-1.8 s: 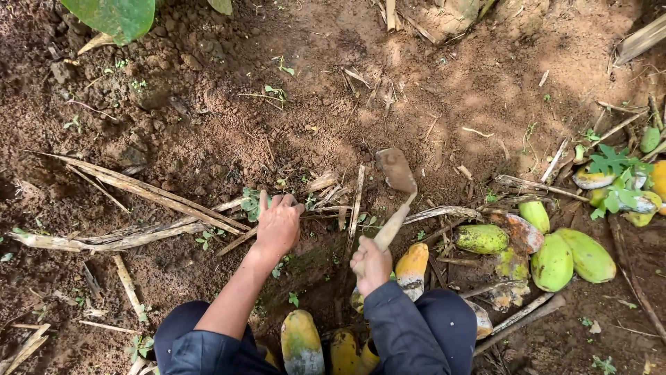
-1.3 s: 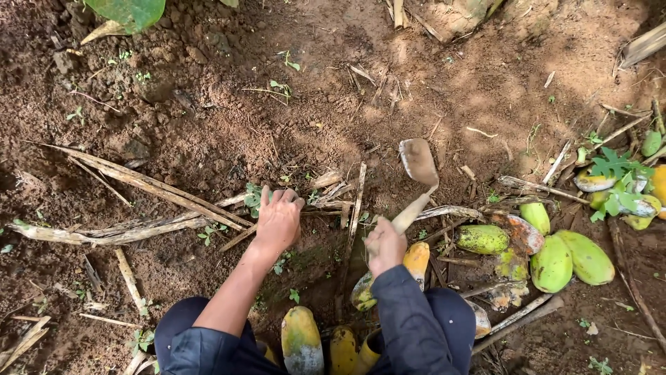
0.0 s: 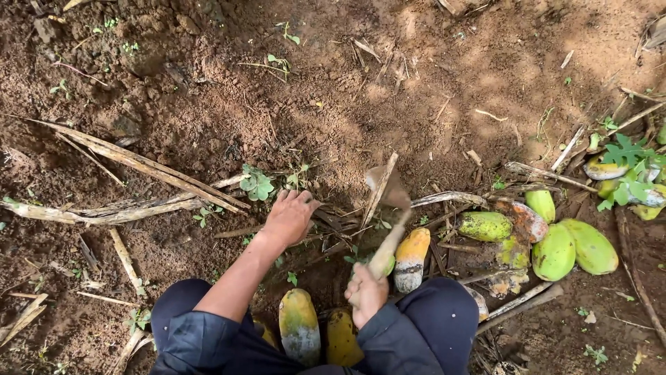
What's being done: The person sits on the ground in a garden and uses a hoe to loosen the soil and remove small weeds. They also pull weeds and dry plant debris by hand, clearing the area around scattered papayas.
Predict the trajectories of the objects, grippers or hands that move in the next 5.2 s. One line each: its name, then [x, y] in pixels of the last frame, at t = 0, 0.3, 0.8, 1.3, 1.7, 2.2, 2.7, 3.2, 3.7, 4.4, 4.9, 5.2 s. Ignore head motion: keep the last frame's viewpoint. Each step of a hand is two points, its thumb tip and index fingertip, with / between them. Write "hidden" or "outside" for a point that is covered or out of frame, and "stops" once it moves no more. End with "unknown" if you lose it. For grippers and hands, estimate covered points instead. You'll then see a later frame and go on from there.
small hoe with wooden handle: [395, 233] [377, 228] [351, 205] [350, 195] [334, 198] [330, 187] [328, 159] [312, 166] [304, 181] [326, 199] [339, 214] [351, 211]
long tan dry stalk: [144, 165] [144, 165] [135, 161] [134, 179] stops
thin pale dry stick: [380, 190] [350, 188] [350, 188] [350, 188] [350, 188] [350, 188] [350, 188] [350, 188] [350, 188] [350, 188] [348, 204] [353, 238]
broad-leaved green weed: [256, 183] [252, 177] [257, 180] [262, 183] [256, 191] [256, 191] [256, 191] [256, 191] [256, 191] [268, 213] [274, 226] [277, 226]
left hand: [307, 221]/[318, 203] [296, 189]/[299, 184] [264, 196]/[256, 166] [263, 202]/[259, 187] [264, 208]/[258, 195] [251, 190]/[241, 177] [262, 206]/[252, 194] [264, 215]/[258, 205] [246, 182]/[238, 170] [274, 203]/[254, 181] [280, 215]/[263, 179] [288, 229]/[270, 202]
right hand: [354, 267]/[360, 278] [342, 270]/[347, 277] [325, 255]/[334, 257] [322, 243]/[328, 242] [316, 251]/[323, 249] [313, 237]/[321, 234] [308, 215]/[316, 213] [305, 224]/[311, 217] [302, 237]/[308, 232] [318, 257]/[326, 254] [327, 271]/[335, 270] [330, 271]/[338, 270]

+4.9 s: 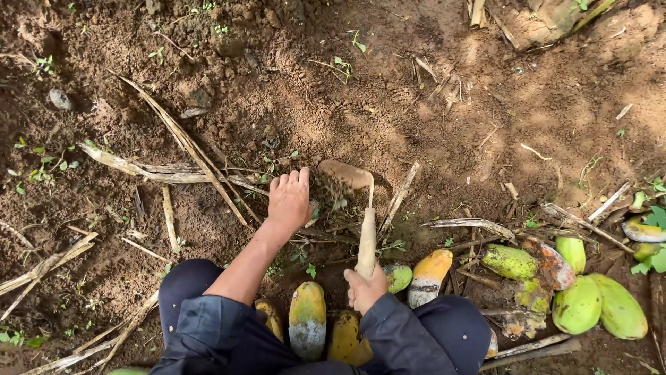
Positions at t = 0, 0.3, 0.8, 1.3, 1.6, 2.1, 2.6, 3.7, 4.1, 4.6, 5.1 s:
small hoe with wooden handle: [369, 217] [382, 216] [406, 189] [393, 232] [382, 252] [380, 267] [381, 268] [374, 262] [343, 259] [334, 247] [335, 225]
pale frayed dry stalk: [166, 174] [166, 174] [166, 174] [166, 174] [166, 174] [166, 174] [166, 174] [166, 174] [166, 174] [169, 178] [152, 182]
thin pale dry stick: [399, 198] [433, 214] stops
broad-leaved green weed: [313, 211] [315, 212] [317, 213] [319, 213] [319, 217] [319, 216] [320, 215] [316, 219] [309, 244] [293, 286] [293, 286]
left hand: [313, 206]/[305, 170] [318, 221]/[307, 192] [326, 241]/[317, 221] [327, 239]/[318, 229] [326, 232]/[320, 228] [327, 231]/[320, 223] [327, 232]/[321, 220] [309, 224]/[307, 218] [297, 218]/[299, 216] [255, 208]/[252, 173] [266, 216]/[259, 216]
right hand: [348, 269]/[356, 269] [351, 269]/[359, 270] [374, 240]/[380, 238] [362, 274]/[371, 273] [353, 295]/[357, 298] [345, 308]/[350, 311] [342, 301]/[349, 307] [334, 306]/[343, 312] [325, 313]/[328, 311] [318, 300]/[331, 289] [319, 278]/[326, 276]

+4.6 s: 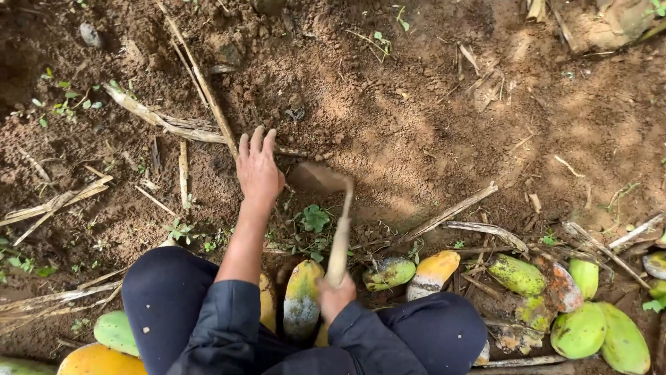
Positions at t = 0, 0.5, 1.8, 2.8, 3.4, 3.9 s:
small hoe with wooden handle: [342, 227] [348, 204] [345, 244] [334, 216] [357, 167] [328, 138]
long tan dry stalk: [208, 96] [214, 111] [225, 145] stops
pale frayed dry stalk: [189, 128] [172, 129] stops
small thin weed sprig: [290, 177] [290, 177] [290, 177] [285, 138] [275, 124] [288, 124]
left hand: [270, 174]/[272, 137] [279, 183]/[273, 183] [262, 195]/[260, 187] [284, 155]/[281, 143] [282, 161]/[277, 146] [281, 162]/[281, 158]
right hand: [318, 275]/[333, 267] [323, 254]/[330, 253] [326, 297]/[333, 292] [317, 269]/[326, 262] [325, 220]/[332, 219] [312, 197]/[321, 191]

